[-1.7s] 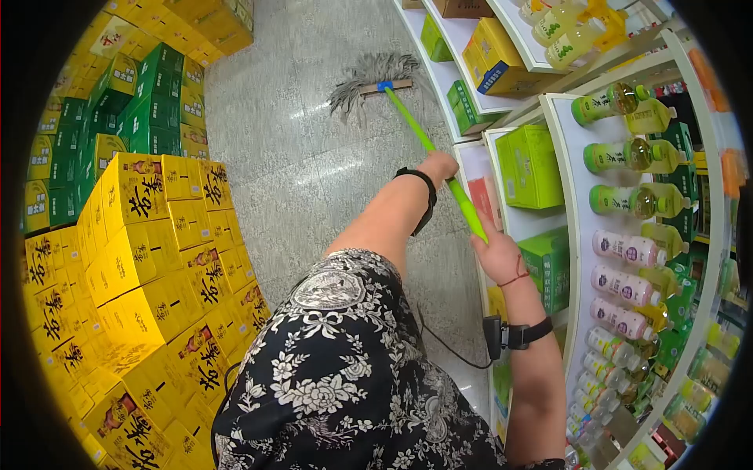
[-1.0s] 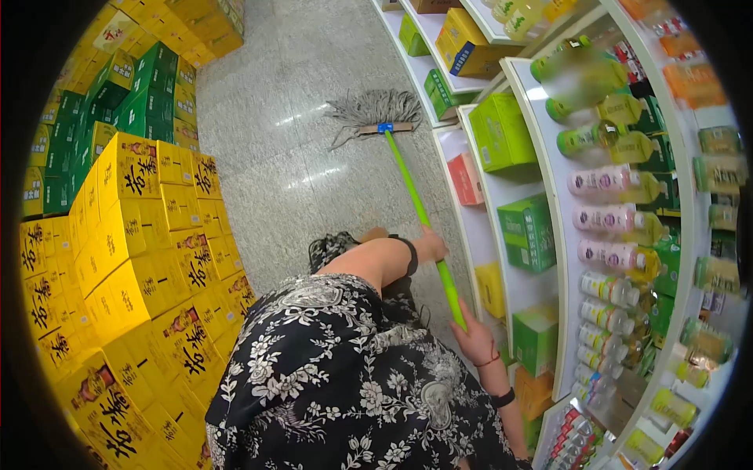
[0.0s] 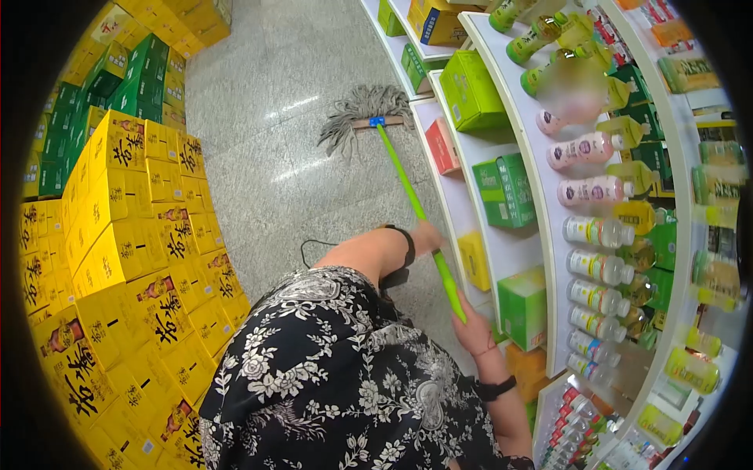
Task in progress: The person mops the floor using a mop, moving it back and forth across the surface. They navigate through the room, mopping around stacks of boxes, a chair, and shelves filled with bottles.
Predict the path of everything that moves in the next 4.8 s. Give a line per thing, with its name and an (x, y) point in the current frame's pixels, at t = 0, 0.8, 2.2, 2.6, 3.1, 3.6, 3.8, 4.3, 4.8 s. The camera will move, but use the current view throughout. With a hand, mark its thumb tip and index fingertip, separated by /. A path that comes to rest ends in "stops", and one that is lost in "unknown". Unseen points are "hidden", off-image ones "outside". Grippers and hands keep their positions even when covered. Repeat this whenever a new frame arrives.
string mop with green handle: (402, 176) (402, 100) (409, 243) (405, 205) (428, 283) (456, 381) (456, 382) (443, 323) (437, 288)
left hand: (443, 241)/(432, 241) (429, 151)/(418, 149) (446, 274)/(439, 271) (432, 231)/(426, 227) (452, 302)/(439, 292) (485, 401)/(475, 405) (484, 402)/(476, 403) (470, 337)/(465, 336) (460, 300)/(452, 293)
right hand: (453, 315)/(461, 288) (451, 199)/(455, 174) (466, 357)/(471, 334) (459, 307)/(462, 281) (475, 394)/(481, 373) (493, 457)/(499, 442) (493, 453)/(498, 440) (482, 403)/(488, 386) (475, 374)/(482, 353)

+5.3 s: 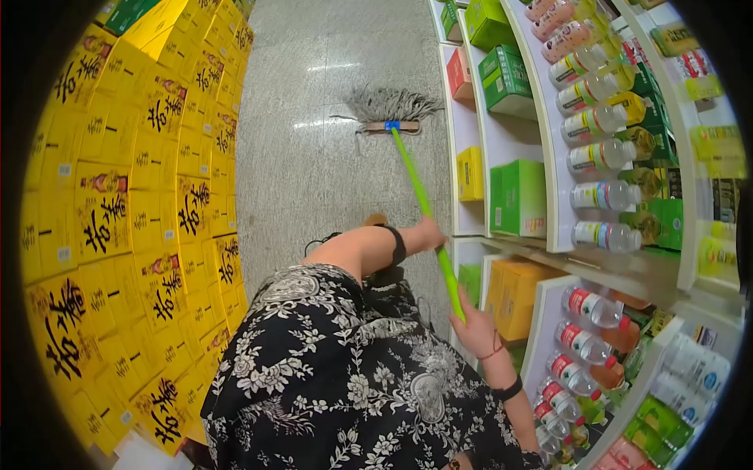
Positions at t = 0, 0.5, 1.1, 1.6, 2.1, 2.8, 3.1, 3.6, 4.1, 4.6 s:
string mop with green handle: (415, 181) (379, 247) (286, 131) (265, 107) (272, 220) (272, 269) (236, 215) (212, 181) (270, 288) (289, 363)
left hand: (447, 237)/(431, 231) (431, 292)/(416, 292) (330, 157)/(328, 159) (306, 129)/(299, 129) (337, 251)/(332, 254) (339, 293)/(338, 300) (292, 231)/(293, 238) (257, 197)/(260, 198) (330, 300)/(325, 303) (350, 372)/(346, 374)
right hand: (453, 316)/(465, 285) (445, 377)/(447, 348) (325, 213)/(329, 184) (288, 164)/(293, 140) (346, 331)/(341, 299) (352, 376)/(346, 350) (286, 307)/(284, 280) (248, 255)/(249, 229) (334, 390)/(329, 366) (363, 452)/(356, 434)

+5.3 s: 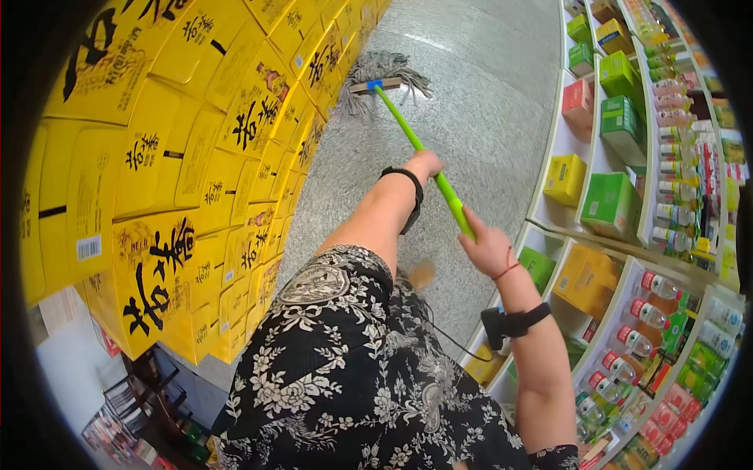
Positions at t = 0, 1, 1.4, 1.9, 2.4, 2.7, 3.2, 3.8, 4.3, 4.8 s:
string mop with green handle: (407, 129) (438, 333) (445, 338) (473, 216) (479, 206) (481, 303) (462, 401) (511, 344) (558, 285) (540, 304)
left hand: (442, 168)/(433, 171) (453, 369)/(441, 367) (458, 374)/(446, 371) (475, 251)/(465, 246) (492, 250)/(478, 244) (477, 332)/(464, 331) (452, 436)/(442, 430) (496, 372)/(488, 371) (543, 312)/(532, 294) (520, 336)/(515, 313)
right hand: (464, 238)/(469, 207) (448, 446)/(460, 430) (452, 445)/(464, 430) (478, 330)/(490, 307) unknown

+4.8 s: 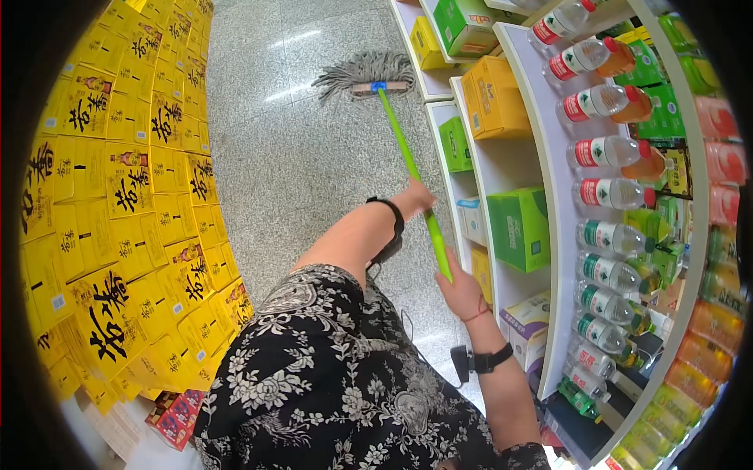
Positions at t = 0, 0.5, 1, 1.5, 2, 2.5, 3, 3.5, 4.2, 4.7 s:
string mop with green handle: (402, 143) (426, 303) (430, 344) (430, 216) (435, 191) (446, 317) (458, 390) (443, 318) (440, 263) (448, 359)
left hand: (434, 201)/(410, 180) (450, 344)/(435, 333) (456, 387)/(447, 385) (456, 256)/(442, 252) (457, 235)/(438, 221) (468, 343)/(450, 329) (480, 419)/(472, 416) (466, 350)/(460, 347) (458, 288)/(444, 279) (467, 371)/(456, 372)
right hand: (439, 277)/(453, 247) (452, 423)/(463, 401) (459, 447)/(468, 430) (461, 337)/(471, 311) (464, 307)/(474, 280) (474, 415)/(482, 394) (484, 462)/(492, 449) (468, 414)/(478, 397) (463, 357)/(471, 334) (469, 438)/(476, 423)

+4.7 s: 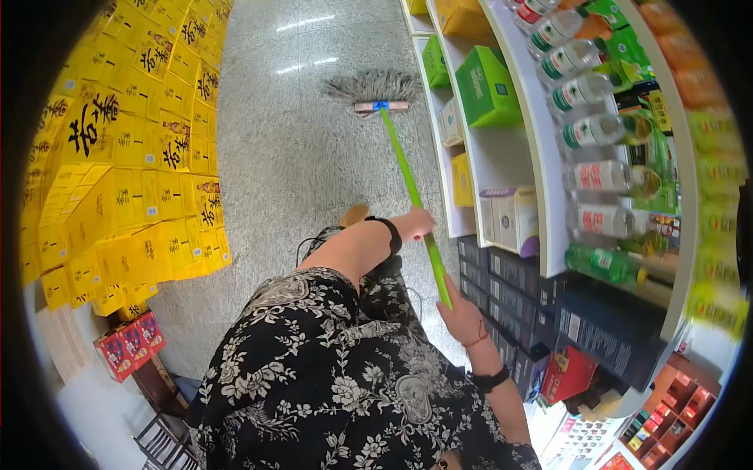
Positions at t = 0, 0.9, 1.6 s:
string mop with green handle: (405, 168) (420, 254) (409, 120)
left hand: (437, 223)/(423, 228) (446, 308)/(436, 311) (429, 162)/(415, 157)
right hand: (441, 306)/(451, 276) (453, 390)/(462, 367) (440, 224)/(449, 198)

